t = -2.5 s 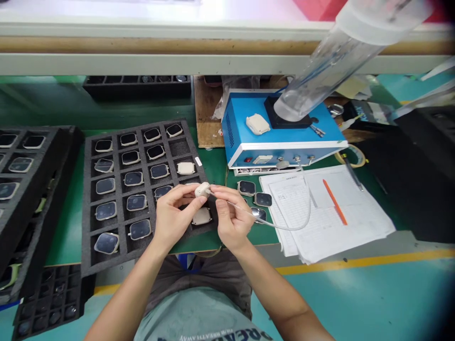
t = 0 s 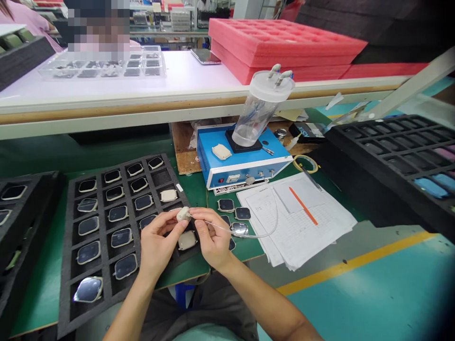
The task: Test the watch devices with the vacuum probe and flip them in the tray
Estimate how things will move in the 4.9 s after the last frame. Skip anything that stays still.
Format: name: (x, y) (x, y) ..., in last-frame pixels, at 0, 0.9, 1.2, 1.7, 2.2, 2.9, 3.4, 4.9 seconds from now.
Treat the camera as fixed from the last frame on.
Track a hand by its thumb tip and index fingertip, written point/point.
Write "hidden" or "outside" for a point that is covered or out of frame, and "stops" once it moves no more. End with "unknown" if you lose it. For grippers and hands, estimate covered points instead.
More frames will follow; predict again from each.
cream-backed smartwatch body: (183, 214) (181, 217) (181, 216) (182, 216) (182, 216) (164, 178) stops
cream-backed smartwatch body: (156, 162) (156, 162) (156, 162) (156, 162) (156, 162) (157, 163) (158, 163) (180, 216)
left hand: (189, 221)/(184, 212) (187, 223)/(184, 214) (188, 222)/(184, 213) (188, 222)/(184, 212) (188, 222)/(184, 212) (164, 180)/(168, 177) (159, 168)/(159, 165) (185, 223)/(174, 209)

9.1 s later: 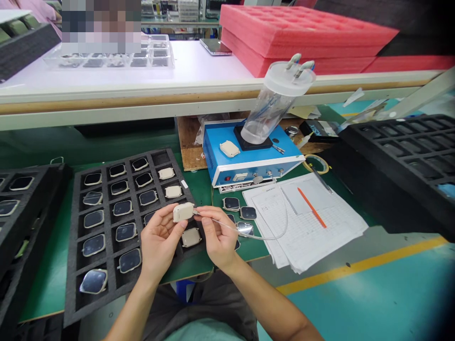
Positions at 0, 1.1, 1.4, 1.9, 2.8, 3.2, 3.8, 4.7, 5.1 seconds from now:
vacuum probe with clear tube: (221, 224) (224, 224) (217, 225) (211, 233) (211, 236) (210, 236) (210, 235) (212, 230) (212, 228)
cream-backed smartwatch body: (183, 212) (162, 162) stops
cream-backed smartwatch body: hidden (163, 251) (166, 245) (174, 232) (174, 229) (174, 228) (175, 228) (174, 225) (174, 224)
left hand: (188, 220)/(177, 207) (166, 257)/(167, 242) (157, 256)/(170, 239) (173, 233)/(175, 217) (179, 235)/(172, 224) (180, 235)/(173, 224) (181, 235)/(174, 224) (180, 231)/(170, 221) (180, 231)/(170, 221)
right hand: (203, 219)/(198, 215) (207, 221)/(201, 217) (200, 225)/(196, 220) (195, 231)/(188, 229) (196, 232)/(191, 229) (197, 232)/(191, 228) (196, 231)/(190, 228) (195, 226)/(187, 223) (194, 225)/(186, 223)

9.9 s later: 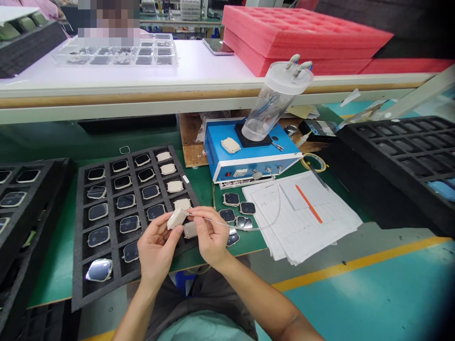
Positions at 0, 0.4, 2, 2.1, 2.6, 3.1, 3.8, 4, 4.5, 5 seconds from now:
vacuum probe with clear tube: (214, 222) (214, 222) (201, 222) (210, 223) (208, 217) (208, 216) (208, 216) (207, 216) (208, 215) (208, 212)
cream-backed smartwatch body: (164, 156) (164, 156) (157, 169) (172, 169) (178, 214) (179, 213) (179, 213) stops
cream-backed smartwatch body: (177, 219) (174, 219) (167, 256) (167, 256) hidden hidden hidden hidden hidden hidden
left hand: (183, 225)/(173, 215) (178, 224)/(170, 215) (161, 170)/(162, 165) (171, 178)/(174, 172) (182, 218)/(179, 212) (184, 219)/(180, 212) (184, 218)/(180, 211) (184, 218)/(181, 211) (183, 218)/(180, 210) (182, 215)/(177, 208)
right hand: (198, 218)/(190, 216) (201, 216)/(194, 215) (194, 222)/(198, 218) (194, 224)/(200, 218) (196, 217)/(191, 212) (198, 216)/(194, 212) (198, 215)/(194, 212) (198, 216)/(194, 212) (197, 214)/(192, 211) (196, 211)/(189, 209)

